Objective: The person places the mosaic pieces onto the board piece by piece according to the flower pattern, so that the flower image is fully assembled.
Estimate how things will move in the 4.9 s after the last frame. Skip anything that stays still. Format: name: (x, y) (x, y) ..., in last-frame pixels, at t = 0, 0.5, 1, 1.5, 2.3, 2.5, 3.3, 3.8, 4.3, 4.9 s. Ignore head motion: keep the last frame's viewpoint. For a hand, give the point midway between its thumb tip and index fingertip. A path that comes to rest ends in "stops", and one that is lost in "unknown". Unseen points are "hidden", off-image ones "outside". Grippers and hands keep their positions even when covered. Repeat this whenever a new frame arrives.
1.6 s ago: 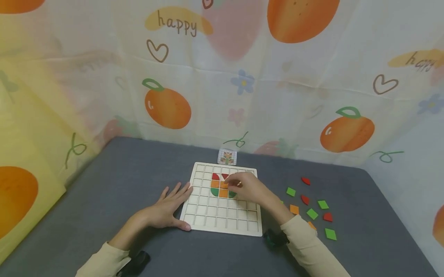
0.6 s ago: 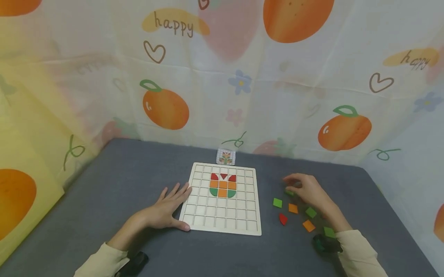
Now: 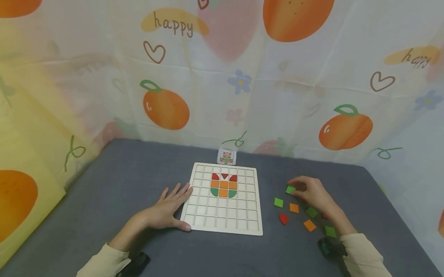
light green square tile: (291, 190) (287, 190) (275, 192) (263, 194) (238, 195) (227, 197) (222, 202) stops
right hand: (285, 188) (282, 186) (270, 188) (259, 191) (233, 191) (223, 194) (216, 197) (217, 196) (223, 196) (260, 187)

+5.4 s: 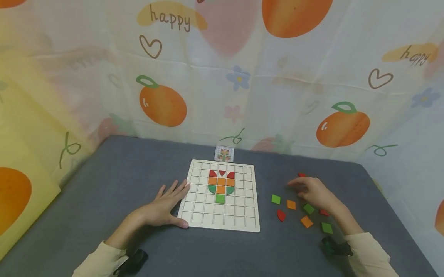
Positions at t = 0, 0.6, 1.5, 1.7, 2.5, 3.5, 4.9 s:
red quarter-circle tile: hidden (302, 194) (292, 192) (284, 191) (252, 192) (233, 200) (230, 200)
right hand: (288, 190) (293, 194) (285, 188) (279, 187) (247, 189) (226, 195) (239, 187)

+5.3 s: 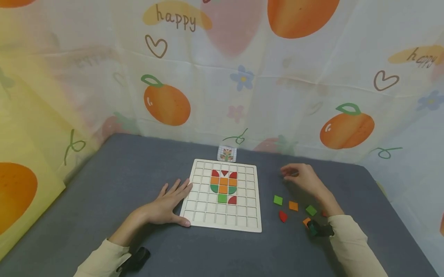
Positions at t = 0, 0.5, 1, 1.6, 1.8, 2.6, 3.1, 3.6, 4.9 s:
red quarter-circle tile: (304, 177) (305, 177) (313, 186) (316, 187) (318, 187) (303, 178) (288, 176) (274, 176) (226, 189)
right hand: (277, 174) (297, 175) (299, 179) (308, 187) (309, 187) (294, 178) (282, 173) (267, 173) (222, 185)

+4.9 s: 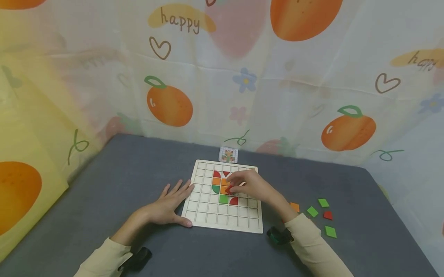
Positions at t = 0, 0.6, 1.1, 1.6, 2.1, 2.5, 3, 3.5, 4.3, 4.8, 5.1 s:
red quarter-circle tile: (228, 189) (213, 195) stops
right hand: (224, 186) (208, 192) (208, 194) (206, 196) (206, 194) (206, 194) (206, 194) (208, 193) (252, 189) (273, 196) (272, 199)

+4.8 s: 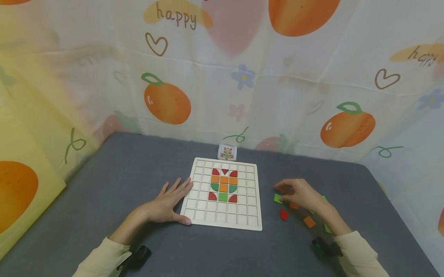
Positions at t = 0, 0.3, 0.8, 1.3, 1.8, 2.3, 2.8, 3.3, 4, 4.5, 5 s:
light green square tile: (278, 199) (278, 198) (274, 196) (260, 193) (247, 198) (242, 199) stops
right hand: (272, 194) (271, 197) (267, 192) (253, 190) (241, 193) (236, 193) (235, 194) (237, 194) (268, 189) (297, 188) (314, 196)

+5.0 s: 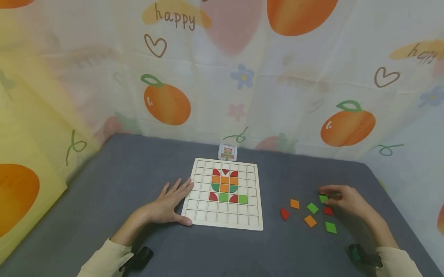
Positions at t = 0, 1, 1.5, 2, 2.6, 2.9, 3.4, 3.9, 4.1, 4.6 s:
light green square tile: (323, 199) (314, 195) (293, 187) (273, 186) (254, 186) (245, 185) (229, 187) (210, 189) (203, 193) (203, 195)
right hand: (315, 196) (306, 189) (286, 183) (267, 180) (248, 181) (240, 179) (222, 182) (204, 185) (197, 188) (196, 190)

